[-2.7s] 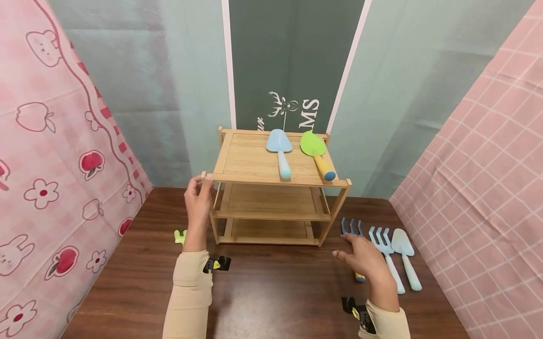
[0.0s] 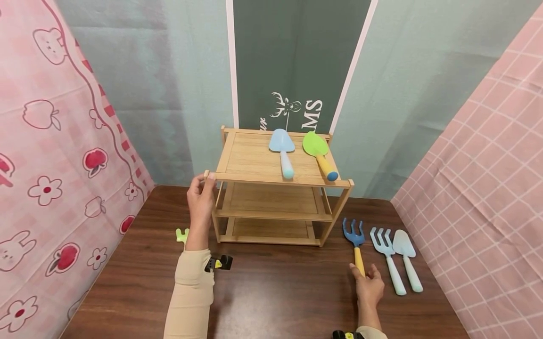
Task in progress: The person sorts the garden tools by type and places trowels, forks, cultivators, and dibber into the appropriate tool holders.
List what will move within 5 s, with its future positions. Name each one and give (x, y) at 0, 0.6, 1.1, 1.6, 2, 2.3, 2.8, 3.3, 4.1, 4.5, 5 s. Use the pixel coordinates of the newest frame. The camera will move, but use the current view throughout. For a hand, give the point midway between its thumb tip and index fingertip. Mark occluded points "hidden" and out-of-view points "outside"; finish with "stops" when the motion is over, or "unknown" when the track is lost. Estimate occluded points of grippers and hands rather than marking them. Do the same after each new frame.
dark blue cultivator with yellow handle: (357, 250) (358, 250) (358, 250) (361, 250) (361, 251) (361, 254) (364, 257) (369, 257) (364, 260) (359, 258) (352, 254)
right hand: (373, 268) (369, 273) (370, 275) (377, 269) (376, 270) (378, 276) (383, 284) (390, 287) (389, 296) (381, 294) (374, 290)

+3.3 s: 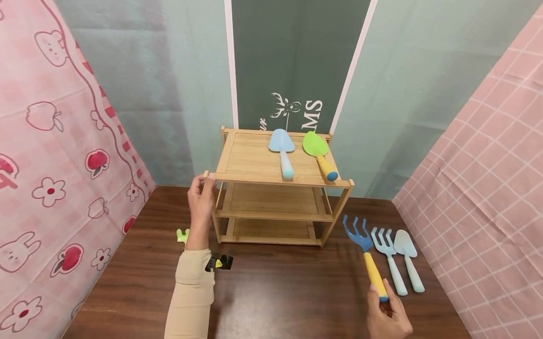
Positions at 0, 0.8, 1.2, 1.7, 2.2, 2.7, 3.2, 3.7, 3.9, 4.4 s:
dark blue cultivator with yellow handle: (368, 257) (363, 261) (358, 258) (350, 254) (348, 253) (341, 243) (333, 225) (330, 216) (328, 211) (325, 201)
right hand: (390, 288) (388, 296) (381, 294) (374, 290) (370, 289) (362, 276) (353, 254) (347, 240) (346, 234) (340, 223)

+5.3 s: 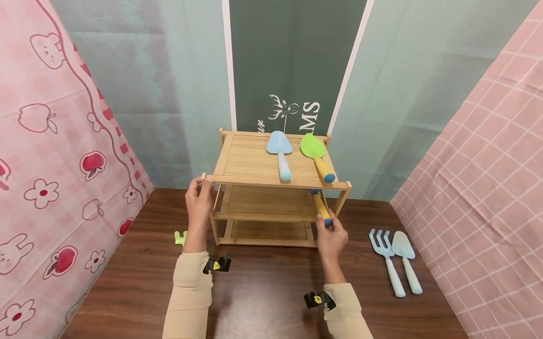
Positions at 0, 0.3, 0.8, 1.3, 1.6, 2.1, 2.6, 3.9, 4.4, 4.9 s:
right hand: (331, 214) (329, 214) (324, 216) (323, 217) (323, 218) (327, 231) (330, 253) (368, 269) (383, 276) (401, 278)

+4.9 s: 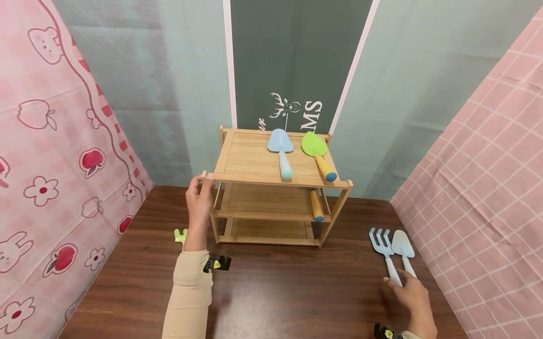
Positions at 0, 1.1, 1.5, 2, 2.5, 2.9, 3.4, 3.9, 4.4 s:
right hand: (401, 277) (406, 284) (404, 289) (403, 280) (402, 277) (400, 274) (400, 276) (403, 277) (404, 280)

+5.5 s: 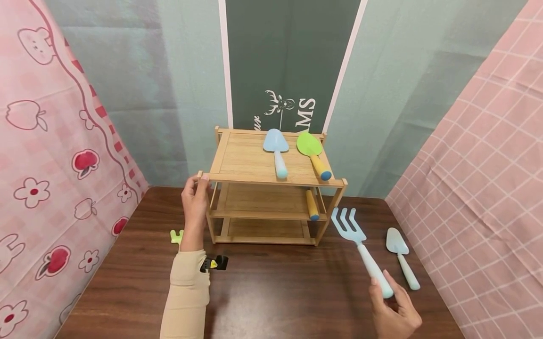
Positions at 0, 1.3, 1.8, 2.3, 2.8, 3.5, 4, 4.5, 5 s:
light blue garden fork: (362, 250) (349, 247) (342, 243) (328, 235) (312, 227) (301, 212) (297, 204) (290, 197) (284, 193)
right hand: (391, 280) (377, 276) (369, 273) (354, 263) (337, 255) (318, 237) (310, 226) (302, 215) (293, 208)

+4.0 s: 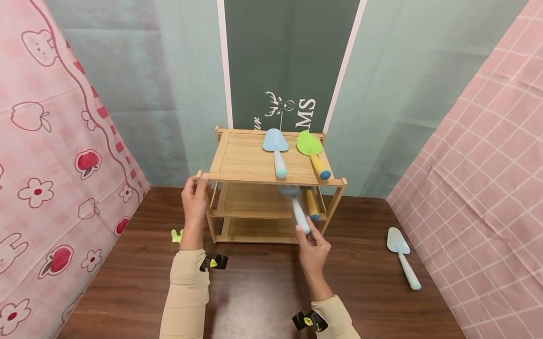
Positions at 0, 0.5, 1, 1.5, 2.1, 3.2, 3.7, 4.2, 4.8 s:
light blue garden fork: (296, 203) (289, 197) (283, 193) (277, 191) stops
right hand: (309, 226) (301, 214) (293, 207) (283, 208) (278, 213) (284, 220) (295, 237) (307, 247) (326, 259)

